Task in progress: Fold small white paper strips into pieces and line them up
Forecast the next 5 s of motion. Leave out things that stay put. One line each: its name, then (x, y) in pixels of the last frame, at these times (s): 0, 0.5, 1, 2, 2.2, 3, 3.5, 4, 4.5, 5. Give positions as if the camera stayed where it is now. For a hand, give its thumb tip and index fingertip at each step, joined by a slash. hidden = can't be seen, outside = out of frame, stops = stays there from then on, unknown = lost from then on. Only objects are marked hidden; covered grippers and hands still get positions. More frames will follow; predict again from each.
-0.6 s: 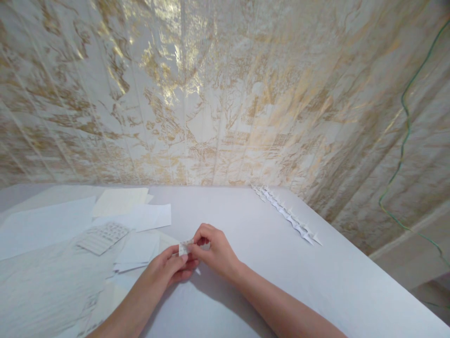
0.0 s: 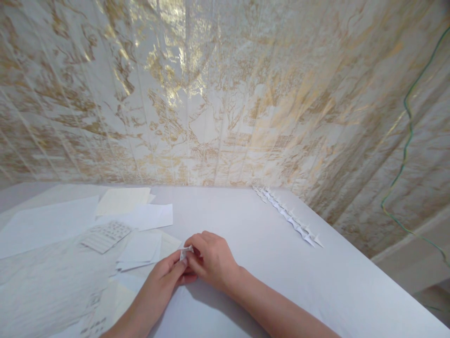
left hand: (199, 254)/(201, 261) (198, 256)/(203, 258) (194, 251)/(200, 257) (191, 249)/(193, 254) (189, 248)/(190, 257) (187, 249)/(191, 262) (196, 253)/(192, 269) (195, 253)/(196, 267) (198, 253)/(194, 272) (185, 245)/(185, 248)
right hand: (190, 255)/(184, 252) (195, 253)/(183, 259) (193, 253)/(184, 256) (192, 249)/(190, 255) (186, 255)/(187, 252) (193, 234)/(198, 243) (186, 246)/(196, 254) (194, 235)/(201, 250) (192, 237)/(199, 251) (190, 251)/(189, 250)

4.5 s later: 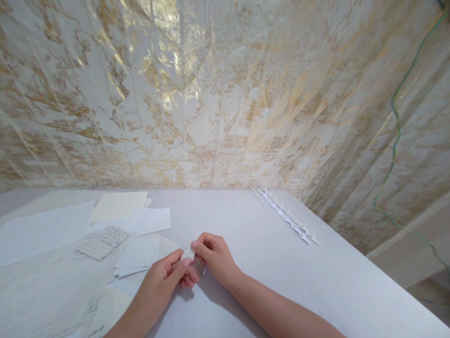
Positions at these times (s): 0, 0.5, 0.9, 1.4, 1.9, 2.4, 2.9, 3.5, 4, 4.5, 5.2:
left hand: (197, 256)/(193, 275) (183, 248)/(184, 251) (184, 249)/(184, 252) (183, 249)/(182, 247) (181, 248)/(183, 250) (187, 252)/(185, 254) (185, 255)/(183, 260) (180, 251)/(176, 260) (185, 255)/(182, 260) (188, 255)/(181, 268) (186, 253)/(179, 266)
right hand: (190, 240)/(198, 254) (189, 255)/(187, 253) (185, 263)/(183, 249) (187, 257)/(184, 253) (187, 253)/(188, 252) (192, 247)/(193, 255) (185, 250)/(191, 259) (181, 254)/(190, 259) (185, 252)/(189, 253) stops

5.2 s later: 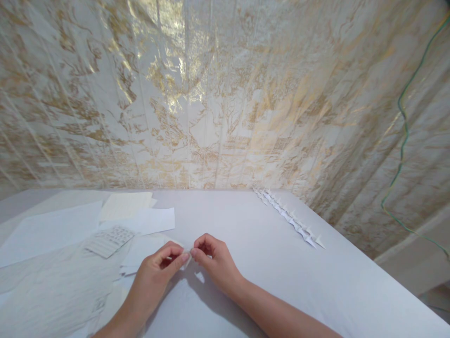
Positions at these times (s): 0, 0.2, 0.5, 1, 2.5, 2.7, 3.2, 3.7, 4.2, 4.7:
small folded white paper piece: (189, 256) (189, 255) (188, 257) (190, 255) (193, 252) (192, 252) (193, 250) (195, 248) (196, 251) (192, 253)
left hand: (190, 253)/(183, 266) (189, 252)/(183, 266) (189, 254)/(184, 266) (189, 251)/(187, 259) (191, 254)/(186, 266) (189, 255)/(182, 266) (194, 255)/(187, 268) (196, 256)/(189, 273) (195, 261)/(190, 272) (189, 253)/(185, 260)

